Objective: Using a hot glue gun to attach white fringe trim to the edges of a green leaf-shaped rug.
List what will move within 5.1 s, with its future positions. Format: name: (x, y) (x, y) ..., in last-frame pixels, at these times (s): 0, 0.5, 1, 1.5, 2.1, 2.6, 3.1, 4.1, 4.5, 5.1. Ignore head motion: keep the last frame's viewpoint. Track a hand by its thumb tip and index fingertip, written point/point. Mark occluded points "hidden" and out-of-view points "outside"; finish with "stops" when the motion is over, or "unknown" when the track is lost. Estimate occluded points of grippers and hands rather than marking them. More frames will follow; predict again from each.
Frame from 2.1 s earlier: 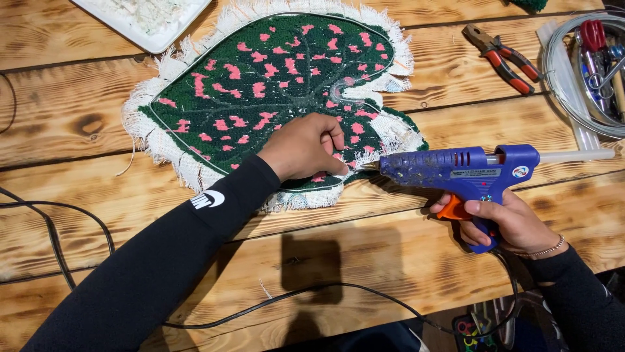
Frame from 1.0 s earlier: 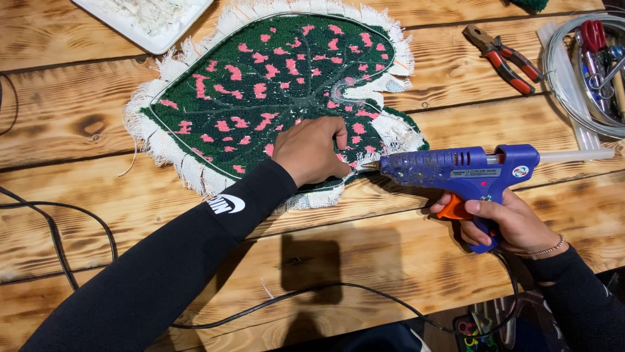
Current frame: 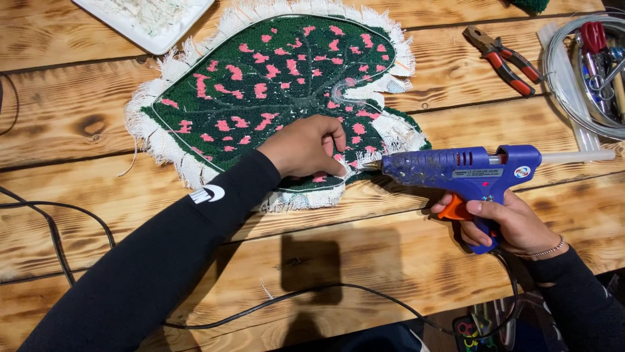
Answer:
blue hot glue gun: (472, 173) (471, 172) (472, 173) (478, 170) (455, 176) (442, 169) (438, 167) (450, 165) (453, 167) (441, 174)
left hand: (342, 177)/(336, 153) (339, 179)/(335, 150) (337, 169)/(333, 149) (349, 158)/(340, 147) (324, 179)/(319, 173) (319, 180)/(319, 178) (318, 182)/(317, 178) (316, 183)/(317, 178) (313, 182)/(315, 178) (317, 188)/(317, 179)
right hand: (468, 203)/(441, 206) (469, 202)/(445, 200) (470, 205)/(446, 204) (475, 204)/(450, 203) (456, 205)/(437, 210) (447, 200)/(434, 204) (447, 201)/(438, 203) (452, 196)/(457, 208) (453, 199)/(450, 198) (445, 203)/(444, 205)

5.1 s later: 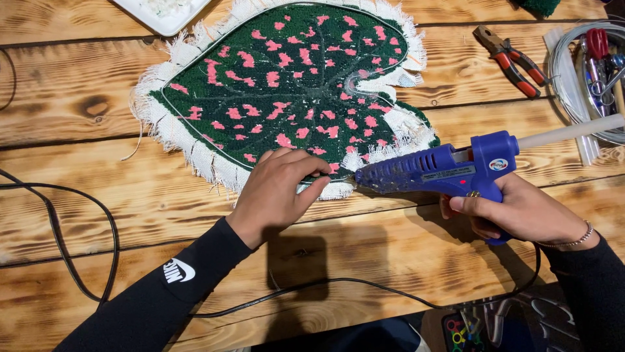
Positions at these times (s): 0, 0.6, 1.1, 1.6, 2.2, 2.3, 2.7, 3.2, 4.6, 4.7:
blue hot glue gun: (447, 173) (450, 176) (453, 178) (453, 174) (446, 175) (453, 169) (470, 154) (464, 152) (454, 166) (456, 165)
left hand: (326, 182)/(325, 174) (347, 203)/(329, 194) (342, 194)/(332, 193) (341, 193)/(330, 191) (337, 194)/(330, 192) (342, 196)/(326, 201) (345, 199)/(332, 193) (338, 178)/(334, 177) (321, 184)/(315, 180) (333, 200)/(322, 190)
right hand: (451, 201)/(449, 204) (453, 205)/(457, 212) (458, 209)/(455, 209) (452, 204)/(446, 206) (445, 205)/(438, 203) (459, 204)/(456, 203) (465, 188)/(448, 187) (464, 188)/(436, 196) (460, 198)/(431, 203) (462, 198)/(434, 203)

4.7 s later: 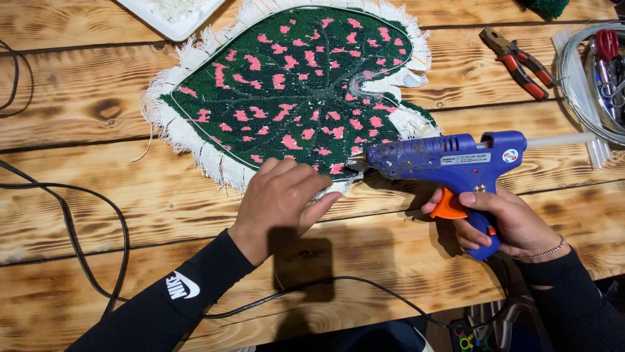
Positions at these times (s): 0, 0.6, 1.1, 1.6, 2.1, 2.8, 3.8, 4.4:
blue hot glue gun: (461, 161) (460, 164) (463, 167) (477, 162) (508, 160) (493, 159) (478, 160) (477, 159)
green leaf-shaped rug with pink spots and white fringe: (296, 92) (296, 92) (296, 92) (306, 112) (329, 145) (310, 170) (316, 180) (311, 178)
left hand: (336, 196)/(325, 186) (347, 200)/(335, 197) (268, 150)/(259, 129) (247, 134)/(213, 132) (329, 122)/(303, 109) (218, 73)/(210, 36) (375, 116)/(374, 109) (364, 122)/(363, 116)
right hand: (466, 195)/(438, 200) (460, 199)/(432, 202) (459, 203)/(433, 203) (475, 196)/(447, 197) (500, 192)/(465, 192) (489, 193)/(455, 195) (480, 191)/(446, 197) (480, 190)/(447, 193)

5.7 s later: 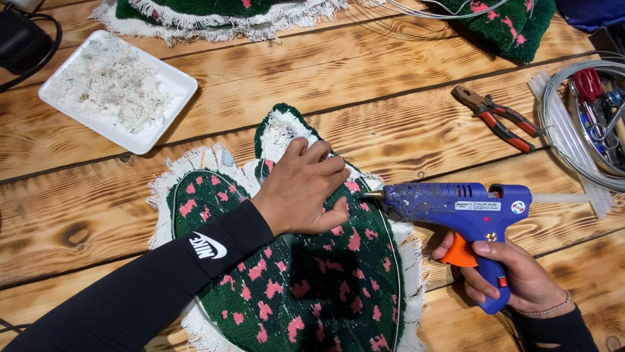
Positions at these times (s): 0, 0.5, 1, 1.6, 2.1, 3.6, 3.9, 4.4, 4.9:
left hand: (344, 206)/(342, 171) (343, 207)/(345, 174) (337, 205)/(342, 176) (340, 208)/(354, 180) (334, 206)/(349, 173) (335, 204)/(337, 167) (302, 167)/(309, 153) (330, 195)/(334, 152) (232, 128)/(273, 118)

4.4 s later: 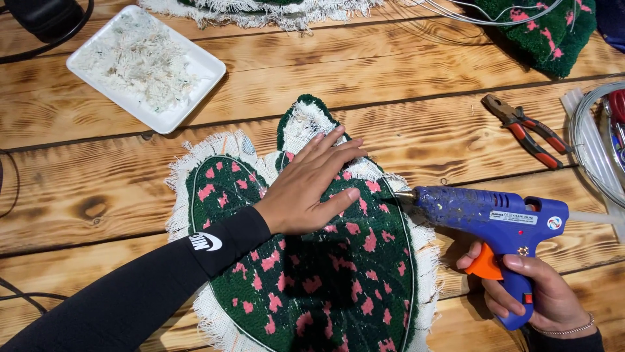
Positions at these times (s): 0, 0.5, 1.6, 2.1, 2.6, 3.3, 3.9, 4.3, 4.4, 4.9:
left hand: (356, 194)/(363, 151) (266, 117)/(306, 111) (373, 211)/(370, 172) (368, 204)/(368, 179) (368, 199)/(371, 174) (364, 198)/(367, 175) (364, 197)/(366, 168) (361, 197)/(362, 169) stops

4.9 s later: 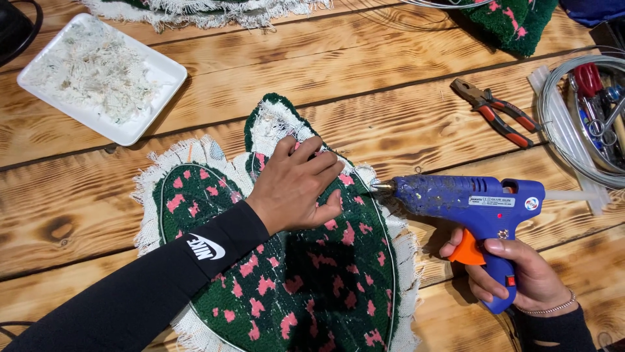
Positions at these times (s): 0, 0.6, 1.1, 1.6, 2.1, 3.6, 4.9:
blue hot glue gun: (484, 202) (482, 202) (483, 200) (487, 202) (474, 197) (457, 186) (458, 181)
green leaf-shaped rug with pink spots and white fringe: (288, 241) (289, 242) (294, 239) (295, 236) (284, 242) (292, 253) (290, 255)
left hand: (337, 195)/(334, 164) (337, 195)/(335, 164) (349, 177)/(337, 164) (347, 164)/(377, 118) (315, 164)/(333, 124) (314, 196)/(302, 161) (311, 201)/(293, 164)
right hand: (493, 242)/(459, 240) (491, 240)/(458, 238) (483, 236)/(453, 233) (488, 239)/(456, 235) (478, 234)/(447, 233) (463, 225)/(434, 223) (464, 220)/(433, 223)

